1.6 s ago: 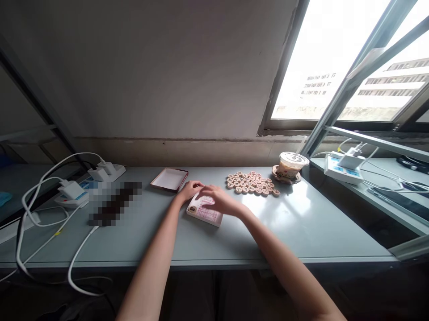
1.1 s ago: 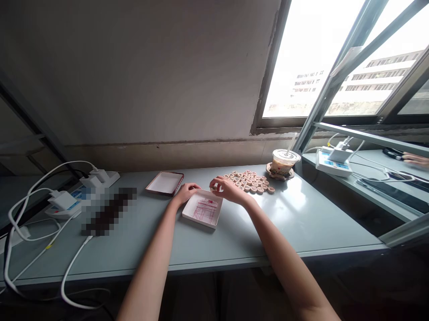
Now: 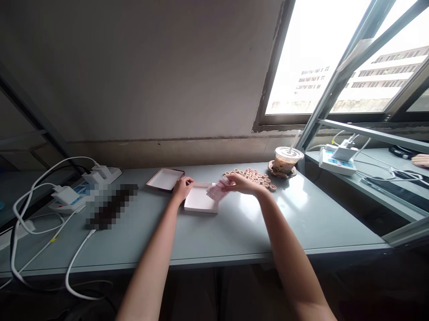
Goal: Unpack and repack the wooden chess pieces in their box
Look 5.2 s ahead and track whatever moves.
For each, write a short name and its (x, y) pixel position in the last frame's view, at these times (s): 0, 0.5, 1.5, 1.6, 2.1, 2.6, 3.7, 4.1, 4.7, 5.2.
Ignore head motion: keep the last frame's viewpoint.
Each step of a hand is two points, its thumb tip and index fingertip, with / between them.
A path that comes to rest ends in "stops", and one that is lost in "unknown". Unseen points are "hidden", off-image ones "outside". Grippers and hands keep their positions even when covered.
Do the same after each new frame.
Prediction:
folded red-printed chessboard sheet: (223, 206) (234, 206) (216, 186) (208, 191) (203, 196) (203, 196) (203, 200) stops
left hand: (193, 183)/(195, 185) (186, 175)/(189, 181) (194, 176)/(195, 182) (198, 178)/(196, 183) (202, 189)/(200, 188) (196, 187)/(199, 184) (198, 190)/(200, 183) stops

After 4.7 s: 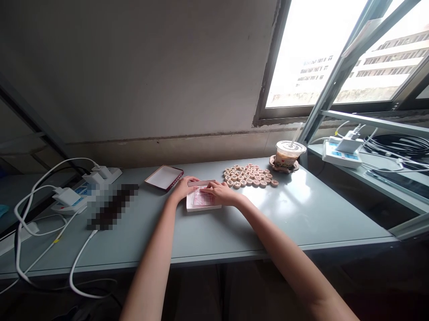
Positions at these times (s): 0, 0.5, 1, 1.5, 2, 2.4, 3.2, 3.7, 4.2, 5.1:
white cardboard box base: (203, 198) (204, 198) (203, 197) (204, 196) (211, 204) (212, 206) (212, 204) (213, 206) (213, 204) (209, 200)
folded red-printed chessboard sheet: (204, 198) (204, 199) (213, 206) stops
round wooden chess piece: hidden hidden hidden (227, 183) (214, 183) (208, 188) (206, 189) (205, 189) (206, 191) hidden
round wooden chess piece: hidden hidden hidden hidden hidden hidden (227, 179) (210, 189) (211, 192) (205, 187)
round wooden chess piece: hidden hidden hidden hidden hidden hidden hidden hidden (230, 177) (211, 186)
left hand: (197, 188)/(199, 182) (197, 189)/(200, 183) (196, 188)/(200, 183) (196, 186)/(195, 183) (202, 186)/(203, 184) (206, 186)/(208, 186) (210, 187)/(209, 188) (208, 186)/(208, 187) (211, 189)/(207, 188) (204, 187)/(201, 185)
right hand: (213, 195)/(201, 190) (213, 193)/(200, 191) (223, 180)/(217, 177) (228, 187)/(227, 183) (212, 187)/(213, 184) (210, 191)/(208, 188) (226, 182)/(226, 178) (212, 191)/(211, 188) (229, 179)/(229, 175) (214, 188)/(213, 186)

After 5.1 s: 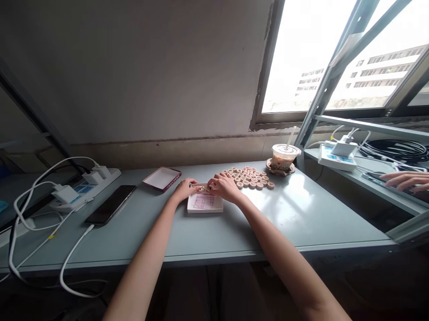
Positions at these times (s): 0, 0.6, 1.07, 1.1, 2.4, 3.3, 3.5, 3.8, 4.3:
round wooden chess piece: hidden hidden (222, 182) (222, 181) (218, 190) stops
round wooden chess piece: hidden hidden hidden hidden hidden (231, 181) (229, 181) (226, 180) (203, 194)
left hand: (201, 189)/(199, 187) (202, 186)/(202, 184) (207, 189)/(209, 183) (208, 189)/(209, 182) (203, 187)/(206, 185) (199, 186)/(198, 187) (199, 185)/(198, 186) (201, 185)/(201, 187) (202, 185)/(205, 187)
right hand: (211, 190)/(210, 188) (220, 181)/(216, 179) (221, 179)/(221, 178) (219, 179)/(220, 178) (216, 189)/(218, 190) (232, 180)/(232, 181) (229, 181)/(230, 182) (224, 180)/(225, 182) (199, 197)/(202, 194)

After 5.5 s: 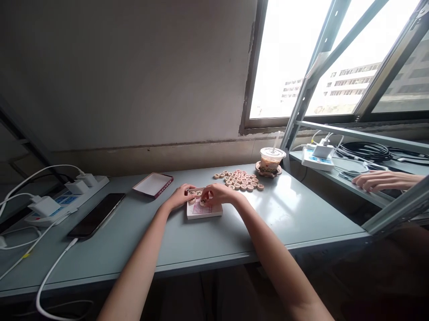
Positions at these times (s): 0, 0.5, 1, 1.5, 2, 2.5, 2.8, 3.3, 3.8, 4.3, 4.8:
round wooden chess piece: hidden hidden (233, 186) (214, 192) (209, 197) (206, 199) stops
round wooden chess piece: hidden hidden hidden hidden hidden (227, 185) (224, 189) (214, 197) stops
right hand: (206, 204)/(204, 199) (201, 200)/(202, 198) (234, 192)/(231, 186) (215, 198)/(212, 194) (211, 196)/(210, 197) (226, 185)/(227, 183) (223, 189)/(222, 187) (215, 200)/(214, 196) (213, 199)/(213, 198) (222, 175)/(220, 168) (221, 187)/(220, 178)

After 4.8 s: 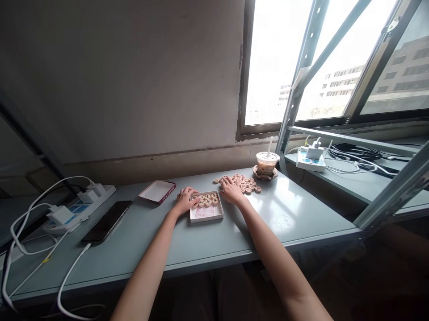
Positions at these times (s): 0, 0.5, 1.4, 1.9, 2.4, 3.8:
left hand: (200, 197)/(198, 192) (197, 192)/(193, 182) (192, 190)/(192, 183) (193, 190)/(189, 180) (193, 190)/(189, 180) (188, 194)/(197, 182)
right hand: (221, 191)/(220, 182) (220, 191)/(219, 186) (217, 181)/(217, 170) (215, 186)/(212, 173) (216, 186)/(211, 174) (222, 188)/(221, 185)

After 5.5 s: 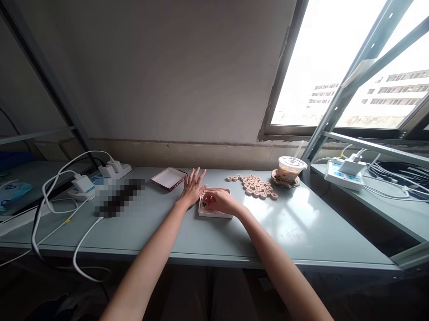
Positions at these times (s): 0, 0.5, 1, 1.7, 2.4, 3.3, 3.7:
right hand: (208, 206)/(205, 201) (207, 203)/(206, 203) (225, 183)/(224, 167) (233, 184)/(233, 174) (234, 186)/(229, 174) (234, 186)/(230, 176) (229, 185)/(228, 184)

